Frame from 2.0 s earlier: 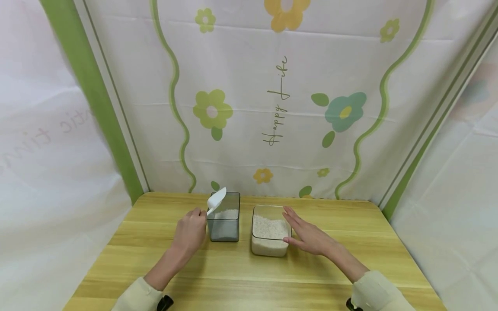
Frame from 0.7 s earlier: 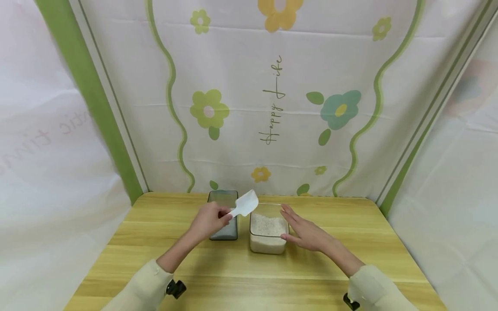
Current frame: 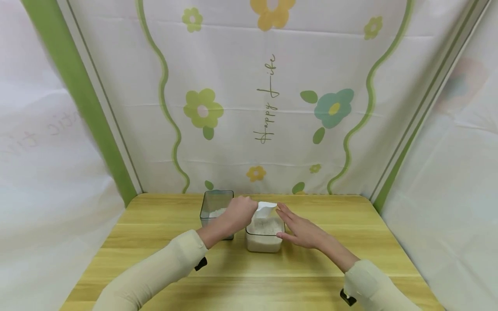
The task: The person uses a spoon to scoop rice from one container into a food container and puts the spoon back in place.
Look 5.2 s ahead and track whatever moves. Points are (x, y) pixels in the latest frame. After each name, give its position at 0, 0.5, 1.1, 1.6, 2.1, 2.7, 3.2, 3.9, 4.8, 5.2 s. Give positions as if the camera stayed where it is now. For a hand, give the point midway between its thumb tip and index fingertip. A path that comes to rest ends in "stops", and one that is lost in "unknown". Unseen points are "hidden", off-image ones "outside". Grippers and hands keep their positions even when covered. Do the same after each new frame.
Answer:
white plastic scoop spoon: (264, 207) (269, 214) (273, 220) (264, 224) (263, 225) (260, 227) (257, 226) (262, 225) (256, 217) (253, 212)
left hand: (248, 214) (258, 216) (261, 218) (258, 219) (257, 222) (258, 222) (250, 224) (246, 232) (244, 229) (240, 226)

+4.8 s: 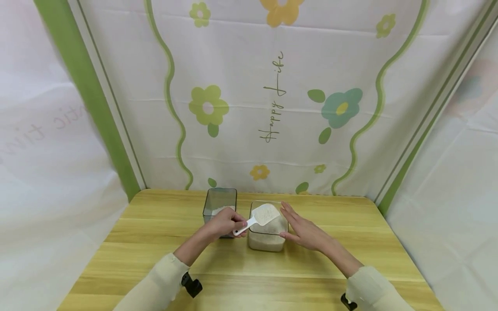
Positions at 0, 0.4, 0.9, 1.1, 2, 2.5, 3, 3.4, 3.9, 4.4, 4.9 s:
white plastic scoop spoon: (260, 217) (257, 211) (243, 206) (231, 203) (206, 197) (207, 199) (210, 200) (212, 200) (212, 199) (216, 201) (216, 203)
left hand: (247, 228) (243, 226) (229, 220) (219, 217) (194, 210) (194, 211) (196, 212) (197, 212) (196, 213) (196, 211) (202, 215)

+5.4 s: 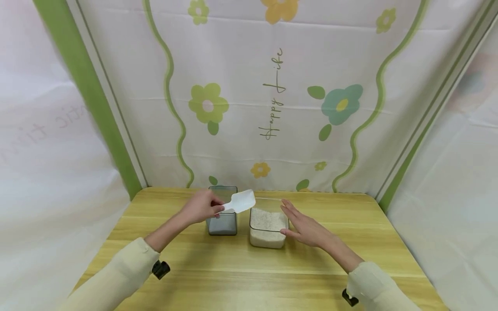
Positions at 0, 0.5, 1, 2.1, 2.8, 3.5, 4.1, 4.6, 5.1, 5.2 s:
white plastic scoop spoon: (239, 203) (261, 203) (272, 216) (268, 218) (267, 219) (265, 215) (262, 214) (257, 209) (243, 202) (240, 201)
left hand: (224, 212) (247, 206) (265, 210) (265, 212) (255, 212) (250, 212) (246, 214) (239, 213) (225, 208) (221, 208)

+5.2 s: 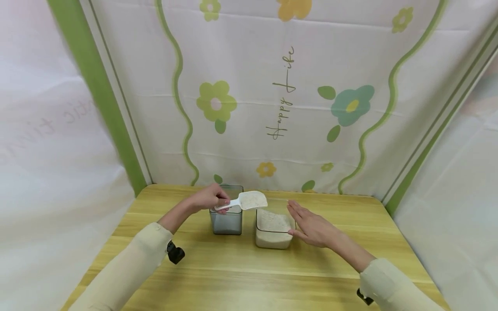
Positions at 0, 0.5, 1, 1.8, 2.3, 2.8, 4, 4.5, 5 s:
white plastic scoop spoon: (247, 201) (226, 196) (211, 196) (209, 195) (211, 195) (215, 194) (255, 194) (278, 200) hidden
left hand: (228, 208) (208, 205) (194, 205) (194, 202) (196, 202) (199, 203) (237, 196) (263, 200) (272, 210)

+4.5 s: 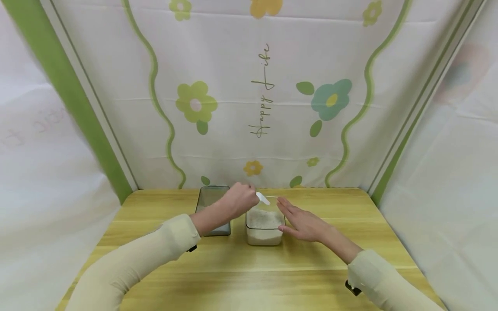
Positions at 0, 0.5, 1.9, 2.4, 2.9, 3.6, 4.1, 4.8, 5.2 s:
white plastic scoop spoon: (262, 198) hidden (257, 218) (260, 219) (261, 220) (257, 220) (254, 217) (237, 209) (222, 205)
left hand: (248, 199) (258, 208) (248, 214) (246, 217) (247, 222) (244, 227) (239, 227) (220, 221) (205, 217)

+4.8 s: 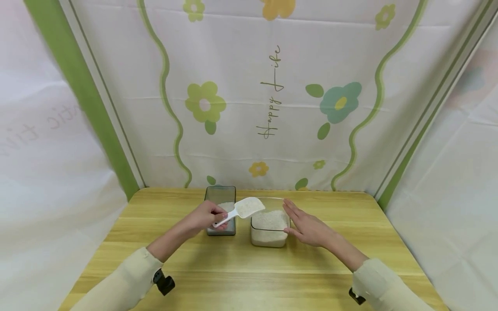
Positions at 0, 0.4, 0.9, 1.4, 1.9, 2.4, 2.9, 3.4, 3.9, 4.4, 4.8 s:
white plastic scoop spoon: (244, 209) (228, 205) (208, 201) (205, 198) (207, 198) (210, 198) (211, 198) (217, 201) (215, 200) (241, 203) (262, 206)
left hand: (227, 220) (212, 216) (193, 213) (190, 211) (192, 210) (195, 211) (196, 212) (197, 210) (201, 213) (226, 211) (248, 213)

